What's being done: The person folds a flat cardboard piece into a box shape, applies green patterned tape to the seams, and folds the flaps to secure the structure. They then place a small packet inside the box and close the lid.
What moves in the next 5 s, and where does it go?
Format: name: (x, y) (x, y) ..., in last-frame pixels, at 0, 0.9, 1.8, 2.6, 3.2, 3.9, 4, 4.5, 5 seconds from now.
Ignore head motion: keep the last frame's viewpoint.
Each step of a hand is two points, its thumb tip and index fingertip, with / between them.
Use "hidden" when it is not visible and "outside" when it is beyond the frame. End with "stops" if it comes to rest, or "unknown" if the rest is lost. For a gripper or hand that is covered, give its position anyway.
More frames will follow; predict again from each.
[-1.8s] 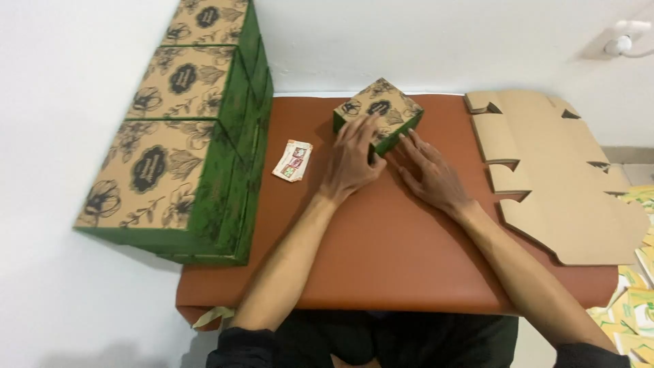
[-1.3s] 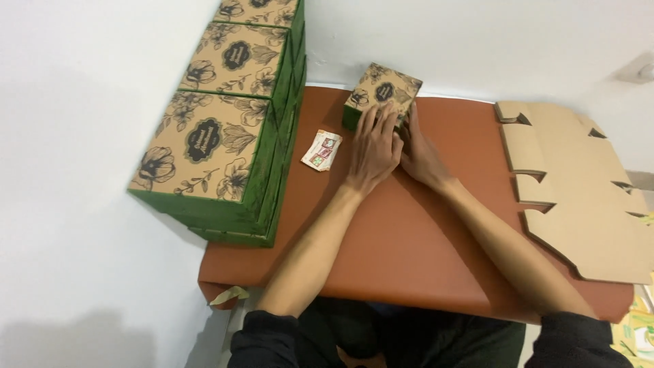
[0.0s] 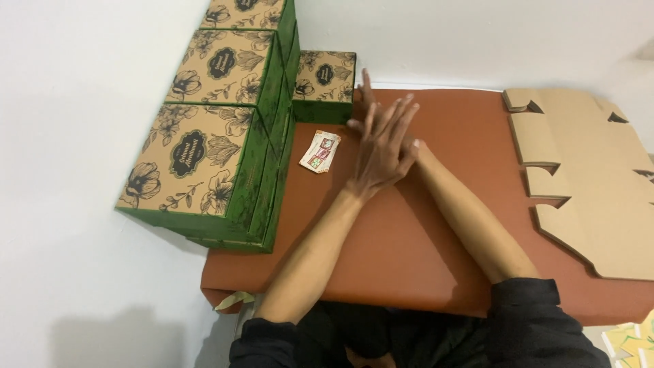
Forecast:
die-cut cardboard box blank: (588, 179) (616, 179) (619, 179) (630, 176) (613, 171) (524, 162) (502, 160) (459, 159) (459, 147)
left hand: (419, 140)/(420, 103) (409, 140)/(411, 125) (422, 141)/(418, 133) (427, 144)/(421, 140) (425, 147)/(419, 141) (431, 143)/(428, 126) (419, 137)/(411, 122) (385, 138)/(383, 110) (400, 142)/(387, 100)
right hand: (362, 111)/(375, 68) (511, 150)/(532, 143) (555, 136)/(562, 142) (547, 136)/(547, 132) (550, 115)/(547, 111) (426, 161)/(429, 130) (425, 165)/(424, 133) (466, 173)/(465, 145) (468, 162)/(491, 115)

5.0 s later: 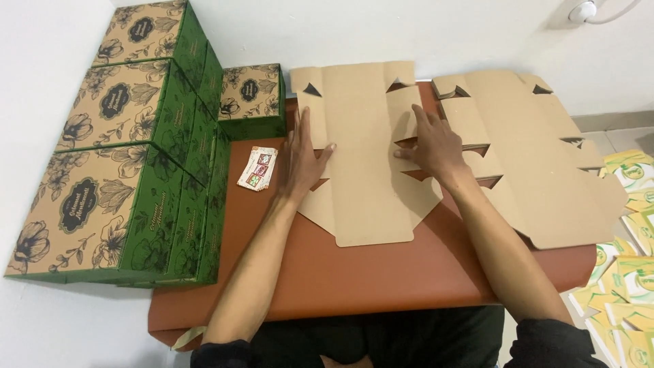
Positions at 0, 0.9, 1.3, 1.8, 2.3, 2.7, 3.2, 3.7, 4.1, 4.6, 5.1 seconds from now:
left hand: (333, 148)/(309, 109) (365, 183)/(355, 148) (365, 183)/(355, 147) (366, 183)/(359, 146) (380, 203)/(377, 183) (381, 204)/(374, 185) (379, 203)/(374, 185) (353, 187)/(344, 184) (324, 156)/(315, 181) (340, 189)/(349, 169) (344, 210)/(346, 185)
right hand: (401, 157)/(413, 108) (421, 174)/(433, 167) (417, 166)/(420, 154) (400, 196)/(394, 181) (409, 206)/(400, 188) (415, 220)/(396, 188) (416, 215)/(397, 187) (394, 207)/(381, 201) (382, 204)/(377, 198) (373, 184)/(377, 193) (369, 197)/(378, 191)

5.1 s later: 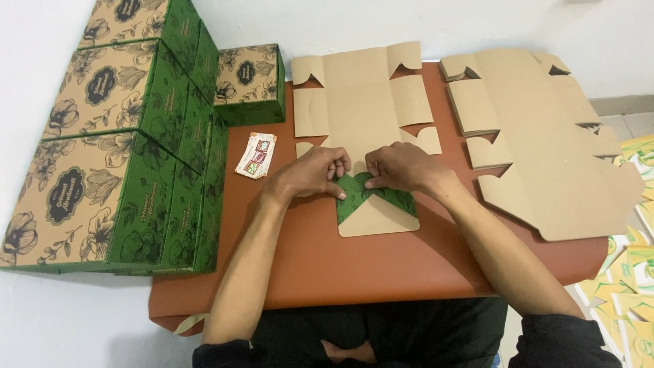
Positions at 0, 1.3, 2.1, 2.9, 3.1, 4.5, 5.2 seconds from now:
left hand: (343, 199)/(346, 173) (333, 220)/(328, 182) (336, 214)/(334, 208) (346, 203)/(348, 161) (337, 205)/(331, 181) (356, 218)/(340, 208) (348, 229)/(341, 205)
right hand: (370, 185)/(379, 179) (368, 184)/(376, 180) (369, 185)/(375, 180) (380, 200)/(371, 172) (405, 183)/(393, 170) (388, 219)/(393, 208) (405, 225)/(394, 203)

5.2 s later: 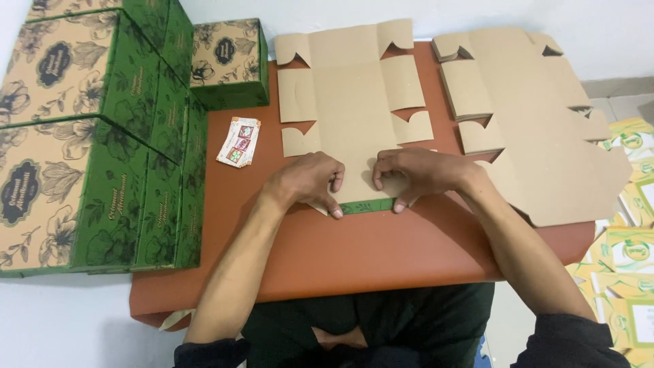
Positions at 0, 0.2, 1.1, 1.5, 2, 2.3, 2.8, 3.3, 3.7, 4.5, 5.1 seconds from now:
left hand: (338, 219)/(331, 195) (344, 218)/(333, 195) (356, 179)/(356, 140) (354, 156)/(362, 127) (354, 158)/(357, 140) (352, 158)/(355, 141) (283, 127)/(277, 130) (292, 118)/(290, 111) (323, 148)/(336, 129) (321, 141)/(325, 127) (323, 155)/(326, 130)
right hand: (397, 214)/(386, 192) (388, 215)/(383, 194) (396, 120)/(411, 82) (387, 137)/(377, 129) (392, 139)/(397, 131) (388, 134)/(388, 133) (370, 142)/(370, 131) (375, 134)/(369, 132) (379, 137)/(367, 127) (380, 134)/(358, 139) (380, 135)/(357, 139)

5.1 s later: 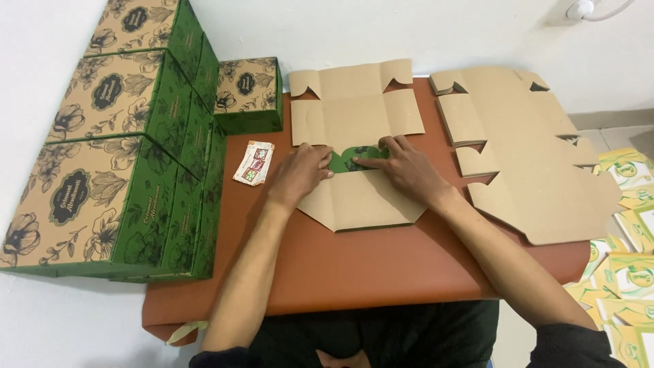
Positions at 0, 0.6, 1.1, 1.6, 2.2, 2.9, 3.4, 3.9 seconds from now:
die-cut cardboard box blank: (359, 145) (359, 146) (360, 145) (361, 145) (363, 135) (379, 133) (363, 144) (362, 150)
left hand: (331, 175)/(334, 153) (345, 184)/(334, 144) (325, 163)/(318, 156) (337, 182)/(342, 173) (349, 162)/(354, 156) (339, 136)/(316, 109) (327, 135)/(300, 115) (328, 144)/(310, 130)
right hand: (384, 158)/(362, 162) (385, 163)/(361, 161) (400, 140)/(392, 121) (405, 164)/(411, 160) (439, 150)/(409, 170) (429, 123)/(432, 128) (406, 134)/(425, 102) (375, 152)/(393, 129)

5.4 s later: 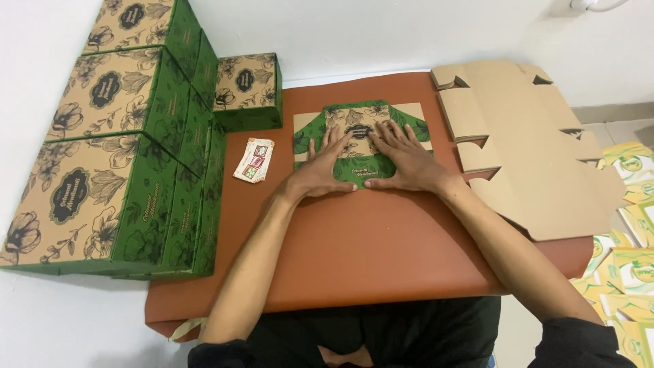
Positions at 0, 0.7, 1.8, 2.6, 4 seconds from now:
left hand: (358, 191)/(352, 130) (345, 167)/(331, 123) (328, 151)/(337, 146) (358, 176)/(351, 153) (365, 189)/(359, 149)
right hand: (363, 187)/(367, 134) (383, 147)/(380, 126) (412, 132)/(424, 154) (383, 157)/(369, 153) (373, 171)/(364, 150)

